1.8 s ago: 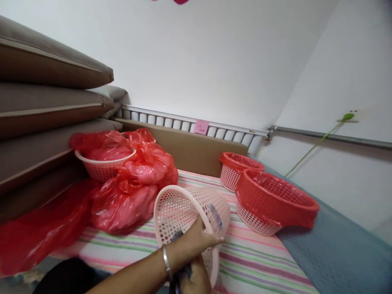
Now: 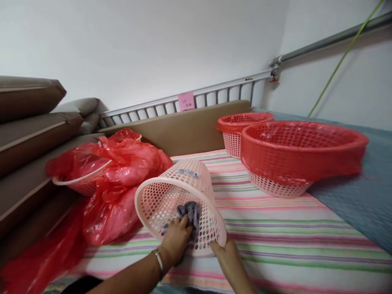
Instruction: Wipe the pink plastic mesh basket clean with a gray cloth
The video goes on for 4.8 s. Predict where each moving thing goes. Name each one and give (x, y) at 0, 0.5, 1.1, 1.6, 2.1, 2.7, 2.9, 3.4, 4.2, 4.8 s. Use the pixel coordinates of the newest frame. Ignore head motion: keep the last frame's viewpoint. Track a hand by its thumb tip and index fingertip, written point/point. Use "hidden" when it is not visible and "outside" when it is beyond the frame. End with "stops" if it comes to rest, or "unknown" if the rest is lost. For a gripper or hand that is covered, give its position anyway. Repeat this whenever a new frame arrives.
pink plastic mesh basket: (182, 206) (170, 205) (175, 208) (168, 206) (169, 209) (167, 206) (169, 209) (168, 206) (174, 207) (175, 208)
gray cloth: (189, 220) (176, 213) (192, 242) (168, 229) (174, 231) (178, 229) (171, 226) (182, 228) (184, 232) (185, 236)
left hand: (187, 232)/(193, 228) (178, 226)/(182, 211) (189, 259)/(196, 252) (162, 248)/(175, 234) (173, 249)/(178, 237) (174, 252)/(183, 227) (171, 243)/(176, 229) (181, 258)/(190, 231) (192, 267)/(193, 236) (179, 249)/(187, 235)
right hand: (213, 239)/(207, 226) (197, 238)/(201, 220) (209, 230)/(216, 211) (185, 239)/(188, 234) (195, 238)/(197, 231) (182, 238)/(184, 231) (196, 238)/(197, 231) (185, 237)/(186, 230) (197, 236)/(199, 235) (201, 235)/(205, 228)

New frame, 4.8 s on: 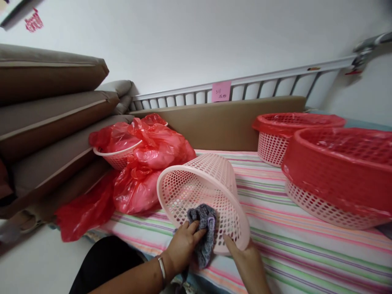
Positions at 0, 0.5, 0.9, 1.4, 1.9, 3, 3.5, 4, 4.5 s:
pink plastic mesh basket: (205, 201) (201, 201) (199, 200) (200, 202) (202, 207) (190, 204) stops
gray cloth: (204, 229) (193, 226) (196, 226) (192, 221) (202, 234) (190, 219) (197, 224) (193, 199) (196, 223)
left hand: (197, 239)/(207, 229) (192, 236)/(194, 235) (195, 237)/(200, 234) (189, 233)/(191, 232) (196, 247)/(201, 241) (181, 231)/(183, 229) (193, 237)/(199, 230) (203, 191)/(203, 187) (189, 229)/(195, 229)
right hand: (225, 234)/(228, 229) (223, 235)/(223, 230) (211, 238)/(210, 242) (219, 238)/(223, 232) (227, 241)/(224, 239) (215, 245)/(219, 231) (214, 249)/(212, 258) (214, 244)/(211, 251) (214, 246)/(212, 255)

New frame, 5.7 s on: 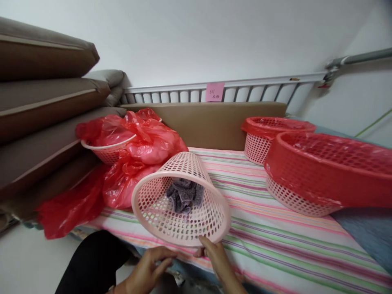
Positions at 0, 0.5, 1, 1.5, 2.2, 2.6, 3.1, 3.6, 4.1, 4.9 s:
pink plastic mesh basket: (182, 201) (205, 214) (194, 201) (189, 196) (192, 196) (191, 198) (194, 201) (187, 195) (196, 200) (186, 193)
gray cloth: (184, 194) (184, 194) (173, 187) (172, 193) (189, 187) (174, 196) (171, 203) (177, 194) (167, 213) (176, 189)
left hand: (172, 254)/(178, 252) (164, 206)/(166, 207) (161, 193)/(167, 189) (161, 191)/(167, 186) (162, 192)/(168, 187) (161, 193)/(167, 188) (164, 200)/(169, 200) (158, 194)/(165, 191) (165, 203)/(172, 207) (156, 195)/(160, 198)

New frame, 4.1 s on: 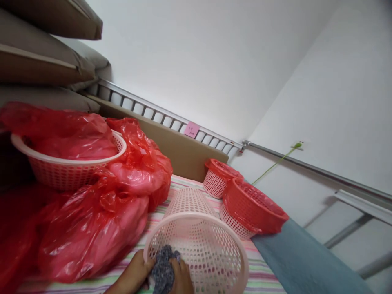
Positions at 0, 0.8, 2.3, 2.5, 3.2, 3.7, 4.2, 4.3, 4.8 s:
pink plastic mesh basket: (196, 243) (190, 237) (186, 237) (185, 238) (187, 242) stops
gray cloth: (164, 269) (169, 233) hidden (163, 234) (167, 233) (169, 233) (164, 240) (160, 258) (156, 263)
left hand: (161, 253)/(161, 256) (147, 243)/(152, 246) (143, 246)/(145, 252) (144, 249)/(147, 246) (148, 257)/(151, 263) (145, 245)/(146, 256) (154, 258)/(155, 265) (155, 257)/(157, 262) (147, 247)/(148, 258)
right hand: (172, 283)/(168, 261) (172, 213)/(169, 210) unknown

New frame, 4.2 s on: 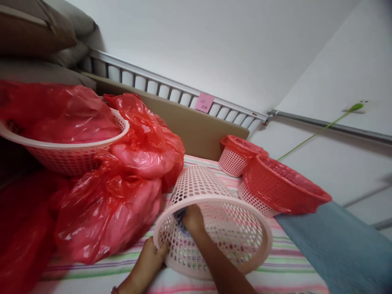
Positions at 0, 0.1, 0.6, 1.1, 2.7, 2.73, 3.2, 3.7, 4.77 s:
gray cloth: (181, 219) (178, 236) (173, 242) (188, 214) (186, 227) (185, 229) (173, 238) (183, 212) (179, 232)
left hand: (172, 239)/(174, 243) (172, 239)/(175, 242) (163, 229)/(165, 239) (164, 229)/(167, 236) (173, 238)/(176, 245) (172, 236)/(175, 244) (158, 228)/(157, 239) (156, 230)/(157, 239) (159, 236)/(162, 229)
right hand: (187, 213)/(185, 202) (188, 236)/(183, 219) (187, 250)/(181, 226) (182, 193)/(186, 189) (190, 219)/(188, 207) (190, 226)/(188, 212) (184, 234)/(177, 218) (183, 194)/(181, 188) (183, 249)/(179, 220)

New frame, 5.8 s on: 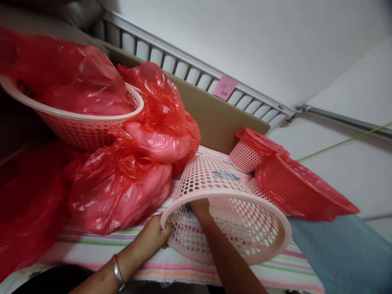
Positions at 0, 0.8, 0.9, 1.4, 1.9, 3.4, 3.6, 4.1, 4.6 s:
pink plastic mesh basket: (220, 209) (223, 216) (222, 215) (220, 217) (225, 226) (221, 218) (221, 220) (224, 231) (214, 217)
gray cloth: (188, 216) (188, 215) (190, 207) (184, 231) (189, 224) (190, 202) (191, 204) (175, 260) (186, 206)
left hand: (173, 226)/(175, 230) (169, 223)/(176, 224) (169, 223)/(176, 223) (168, 224)/(175, 225) (169, 224)/(174, 227) (166, 219)/(168, 226) (165, 219)/(168, 226) (164, 221)/(167, 227) (156, 221)/(164, 221)

